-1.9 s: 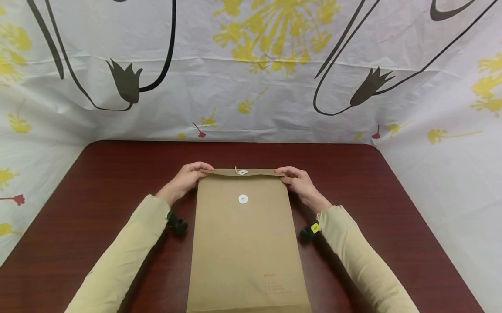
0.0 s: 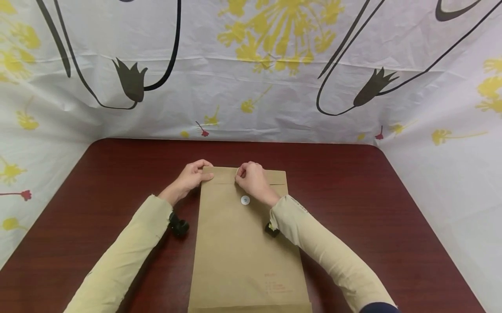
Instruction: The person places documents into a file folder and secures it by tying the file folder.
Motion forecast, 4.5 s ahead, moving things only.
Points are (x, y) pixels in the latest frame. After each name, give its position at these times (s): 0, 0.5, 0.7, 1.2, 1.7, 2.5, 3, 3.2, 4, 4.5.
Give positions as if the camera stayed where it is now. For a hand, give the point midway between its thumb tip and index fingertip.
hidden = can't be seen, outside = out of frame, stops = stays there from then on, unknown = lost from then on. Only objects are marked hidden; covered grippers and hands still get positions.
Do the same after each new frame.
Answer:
brown string-tie file folder: (247, 234) (248, 235) (247, 235) (246, 234) (241, 231) (238, 227) (235, 226) (235, 226) (246, 217) (249, 215)
left hand: (218, 172) (217, 173) (216, 174) (216, 174) (211, 172) (205, 169) (202, 168) (202, 168) (190, 178) (184, 190)
right hand: (243, 177) (248, 179) (258, 183) (275, 214) (278, 260) (300, 266) (299, 267) (298, 269) (310, 224) (308, 201)

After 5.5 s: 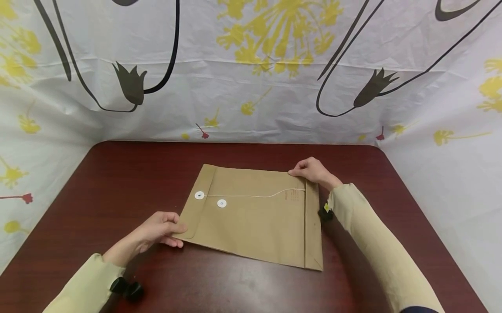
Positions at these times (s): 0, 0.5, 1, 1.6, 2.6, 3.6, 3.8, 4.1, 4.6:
left hand: (187, 229) (191, 242) (191, 240) (199, 238) stops
right hand: (297, 175) (292, 173) (289, 174) (264, 200) (252, 236) (245, 250) (234, 254) (222, 255) (209, 250)

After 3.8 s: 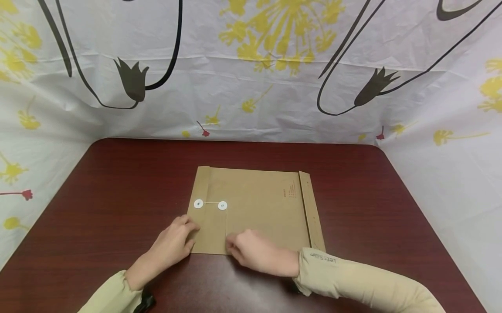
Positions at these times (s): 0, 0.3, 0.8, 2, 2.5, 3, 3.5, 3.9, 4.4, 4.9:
right hand: (234, 251) (222, 252) (210, 247) (184, 216) (184, 215) (183, 205) (181, 200) (183, 198) (182, 200) (183, 193)

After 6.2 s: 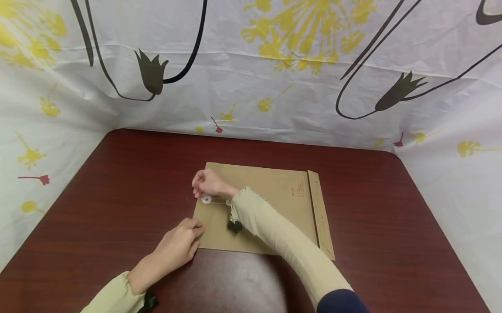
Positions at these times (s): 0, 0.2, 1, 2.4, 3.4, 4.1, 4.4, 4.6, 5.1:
left hand: (206, 236) (206, 235) (203, 202) (209, 180) (222, 184) (245, 197) (249, 197) (252, 198) (258, 205)
right hand: (199, 186) (203, 177) (223, 169) (232, 174) stops

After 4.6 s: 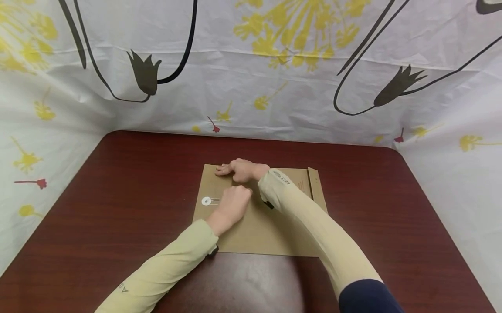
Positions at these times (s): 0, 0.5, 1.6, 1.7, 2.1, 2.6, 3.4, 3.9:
left hand: (250, 198) (256, 204) (239, 215) (235, 210) (236, 208) (248, 213) (241, 230) (242, 217)

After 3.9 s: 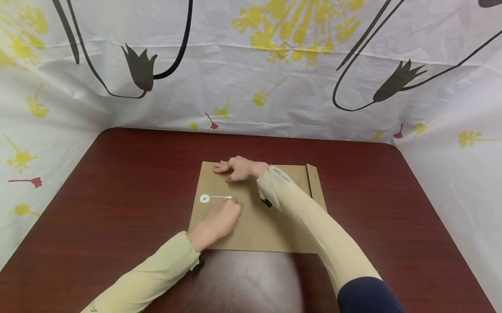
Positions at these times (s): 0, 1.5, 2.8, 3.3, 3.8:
left hand: (241, 214) (201, 234) stops
right hand: (224, 175) (226, 187) (225, 212) (217, 203) (221, 206)

